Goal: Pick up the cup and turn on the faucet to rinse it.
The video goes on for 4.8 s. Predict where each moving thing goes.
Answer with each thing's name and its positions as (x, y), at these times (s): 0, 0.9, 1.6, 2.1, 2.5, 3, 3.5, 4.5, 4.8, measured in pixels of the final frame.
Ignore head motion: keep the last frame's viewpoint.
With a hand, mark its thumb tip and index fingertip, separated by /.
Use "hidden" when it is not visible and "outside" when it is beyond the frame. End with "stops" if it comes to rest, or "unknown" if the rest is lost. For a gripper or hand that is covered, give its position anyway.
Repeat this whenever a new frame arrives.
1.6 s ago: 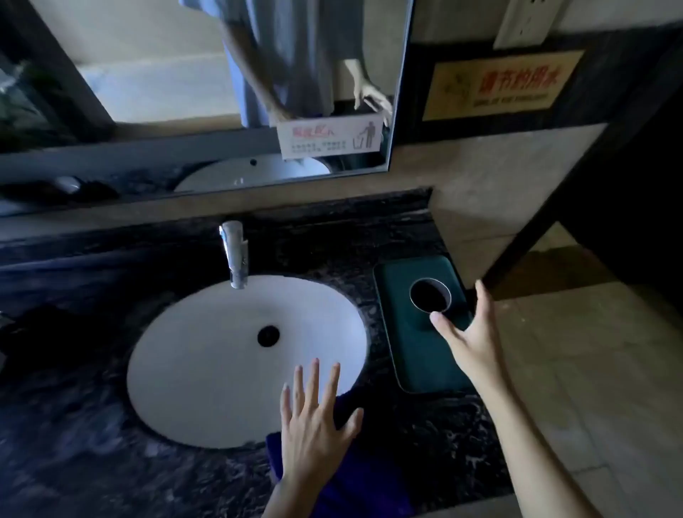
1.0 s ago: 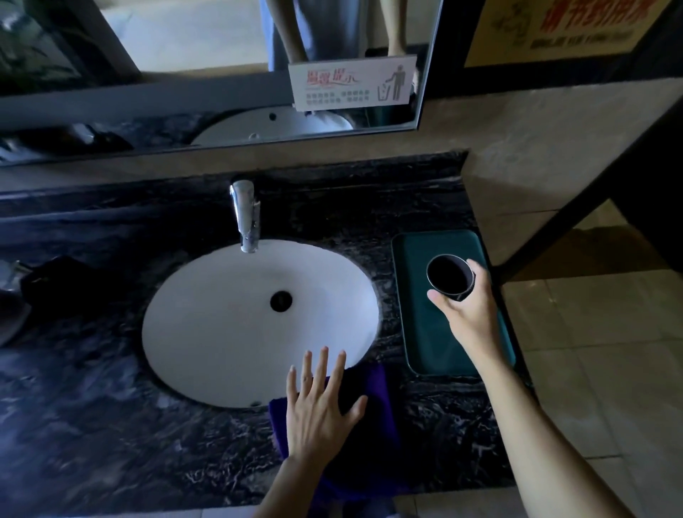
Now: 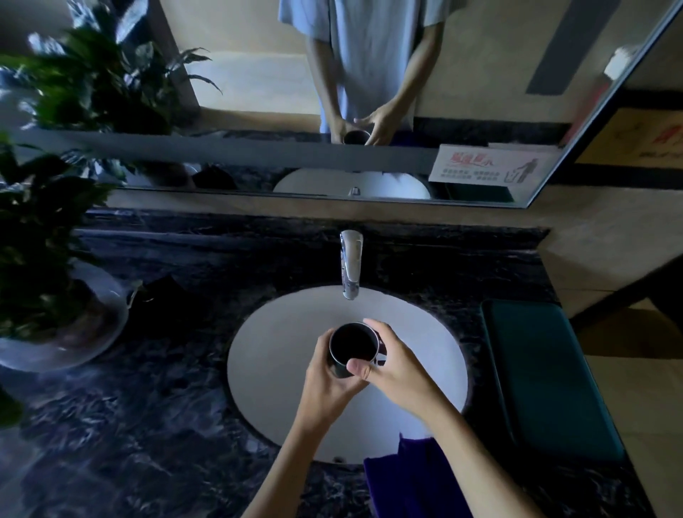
dark green cup: (353, 348) (332, 318) (349, 319) (341, 317) (344, 317) (344, 318) (347, 325) (345, 320) (344, 319)
left hand: (368, 368)/(348, 334) (344, 334)/(329, 306) (359, 337)/(346, 308) (353, 335)/(339, 308) (356, 336)/(343, 306) (358, 335)/(341, 312) (339, 309)/(356, 321) (349, 302)/(360, 318) (344, 299)/(358, 316)
right hand: (346, 363)/(361, 322) (354, 263)/(354, 270) (383, 316)/(376, 312) (381, 323)/(373, 321) (380, 321)/(373, 320) (377, 324)/(369, 318) (360, 314)/(351, 312) (344, 313)/(353, 313) (354, 302)/(350, 315)

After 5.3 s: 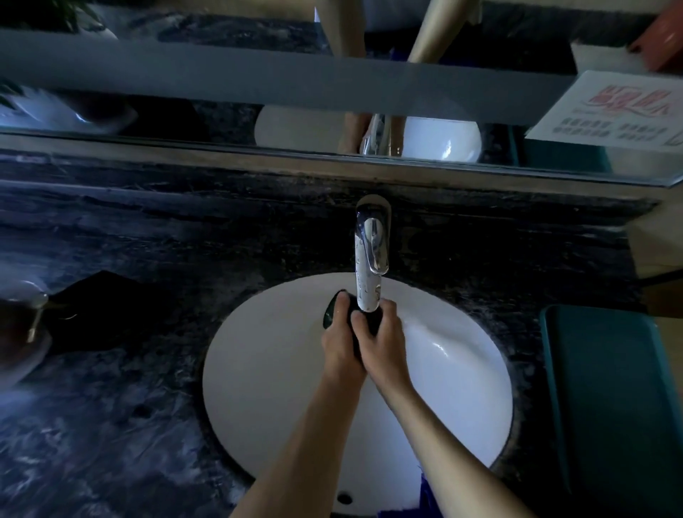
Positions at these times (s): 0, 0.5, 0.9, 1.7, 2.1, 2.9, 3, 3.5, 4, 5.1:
dark green cup: (353, 321) (352, 324) (354, 327) (360, 332) (350, 323) (367, 333) (366, 330) (372, 321) (368, 320) (365, 324)
left hand: (356, 296)/(372, 315) (344, 295)/(366, 311) (338, 306)/(374, 310) (343, 314)/(379, 316) (340, 294)/(366, 311) (373, 306)/(381, 319) (373, 306)/(382, 323) (392, 338)/(368, 309) (385, 340)/(361, 303) (375, 347)/(361, 305)
right hand: (355, 313)/(367, 308) (349, 322)/(357, 306) (355, 309)/(361, 306) (373, 307)/(371, 320) (368, 307)/(366, 313) (387, 316)/(367, 337) (382, 313)/(378, 322) (394, 330)/(381, 328) (398, 331)/(386, 328) (392, 330)/(381, 329)

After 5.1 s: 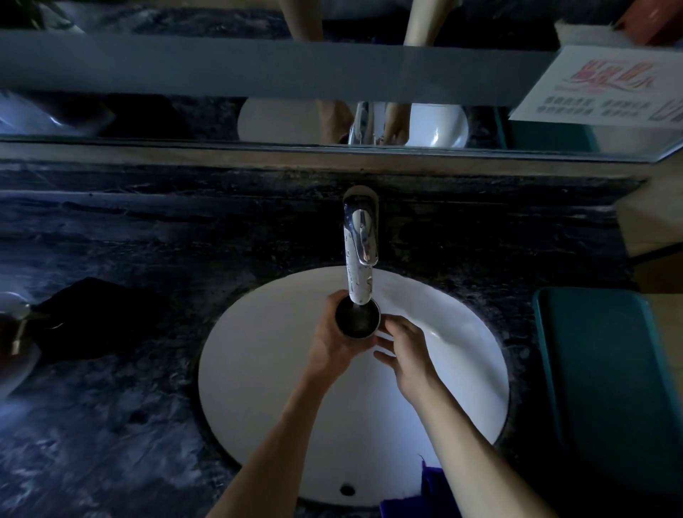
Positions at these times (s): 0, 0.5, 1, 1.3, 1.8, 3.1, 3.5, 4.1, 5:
dark green cup: (357, 317) (356, 315) (358, 324) (357, 329) (350, 317) (343, 322) (354, 313) (358, 324) (353, 318)
left hand: (369, 340)/(352, 298) (375, 336)/(351, 296) (364, 303)/(367, 307) (363, 294)/(370, 310) (346, 287)/(359, 310) (341, 303)/(366, 318) (360, 289)/(367, 306) (367, 295)/(371, 313) (378, 330)/(364, 305)
right hand: (385, 322)/(374, 321) (375, 318)/(364, 303) (357, 319)/(356, 302) (372, 310)/(362, 319) (364, 300)/(355, 308) (344, 306)/(353, 293) (367, 292)/(367, 295) (382, 307)/(360, 330) (390, 268)/(382, 278)

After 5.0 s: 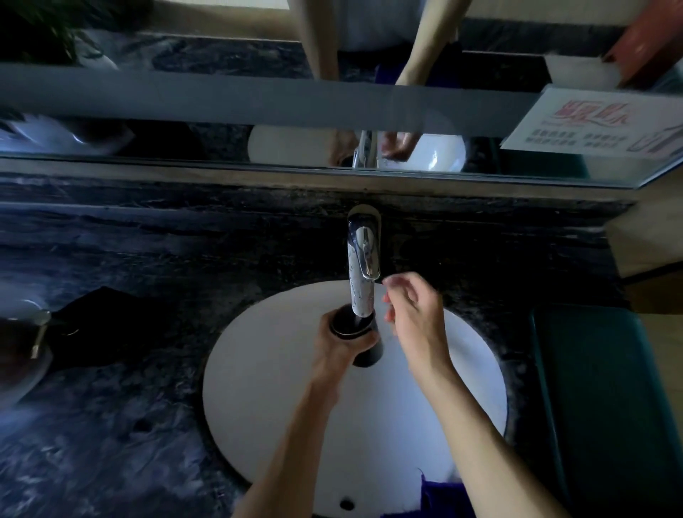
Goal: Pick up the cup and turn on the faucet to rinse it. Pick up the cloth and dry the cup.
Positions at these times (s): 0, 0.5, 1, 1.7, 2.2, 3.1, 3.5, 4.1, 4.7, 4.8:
dark green cup: (354, 331) (343, 329) (349, 355) (352, 390) (350, 434) (367, 459) (392, 457) (376, 417) (383, 429) (384, 416)
purple cloth: (441, 502) (441, 502) (441, 502) (441, 502) (441, 502) (468, 491) (426, 412) (396, 357) (400, 351) (402, 354)
left hand: (378, 342)/(365, 318) (363, 350)/(340, 319) (366, 348)/(338, 336) (331, 369)/(362, 377) (341, 416)/(349, 422) (366, 436)/(372, 420) (417, 451)/(385, 402) (382, 385)/(399, 413) (380, 397)/(403, 371) (373, 374)/(388, 351)
right hand: (391, 282)/(383, 292) (372, 269)/(373, 292) (389, 306)/(384, 319) (443, 423)/(435, 423) outside outside/(477, 515) (520, 498)/(423, 429) (430, 388)/(413, 345) (445, 376)/(412, 344) (444, 386)/(407, 341)

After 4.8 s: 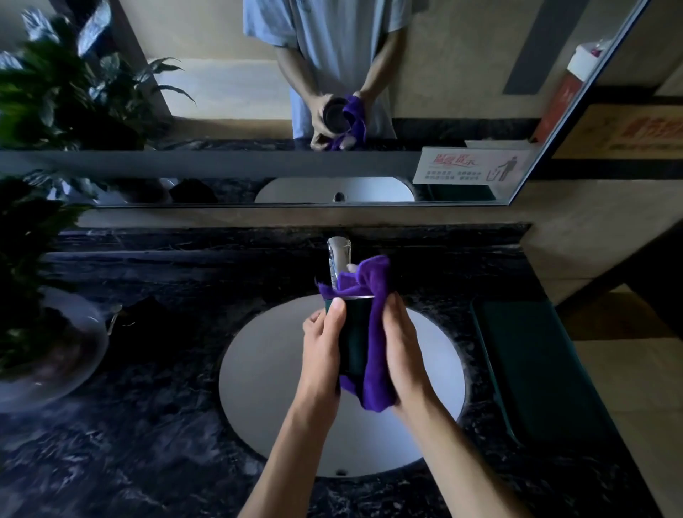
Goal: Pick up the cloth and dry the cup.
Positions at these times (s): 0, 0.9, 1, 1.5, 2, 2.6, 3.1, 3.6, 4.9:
dark green cup: (352, 335) (364, 315) (364, 313) (372, 329) (383, 338) (388, 340) (396, 333) (394, 336) hidden
purple cloth: (372, 328) (372, 344) (370, 344) (363, 357) (360, 352) (364, 351) (371, 347) (375, 356) hidden
left hand: (340, 295)/(355, 304) (338, 295)/(379, 299) (339, 298)/(377, 298) (347, 294)/(362, 281) (364, 309)/(372, 294) (373, 300)/(384, 285) (384, 304)/(385, 278) (381, 308)/(395, 296) unknown
right hand: (380, 295)/(362, 286) (380, 288)/(377, 265) (382, 289)/(395, 250) (381, 309)/(380, 306) (367, 276)/(389, 309) (382, 279)/(399, 313) (391, 267)/(406, 304) (393, 266)/(411, 304) unknown

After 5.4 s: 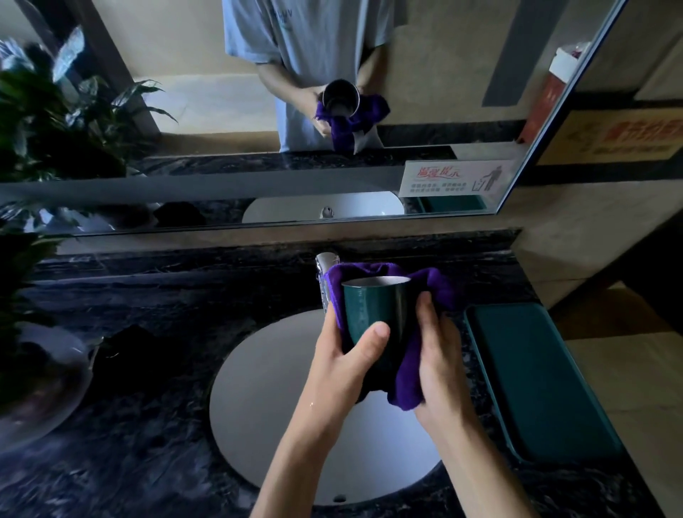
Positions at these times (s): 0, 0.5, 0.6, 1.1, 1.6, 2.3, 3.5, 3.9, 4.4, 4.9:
dark green cup: hidden (353, 330) (349, 331) (386, 311) (370, 330) (393, 342) (398, 360) (383, 348) (376, 321) (399, 332)
purple cloth: hidden (383, 343) (383, 342) (367, 370) (381, 373) (358, 337) (372, 375) (349, 371) (329, 331) (350, 344)

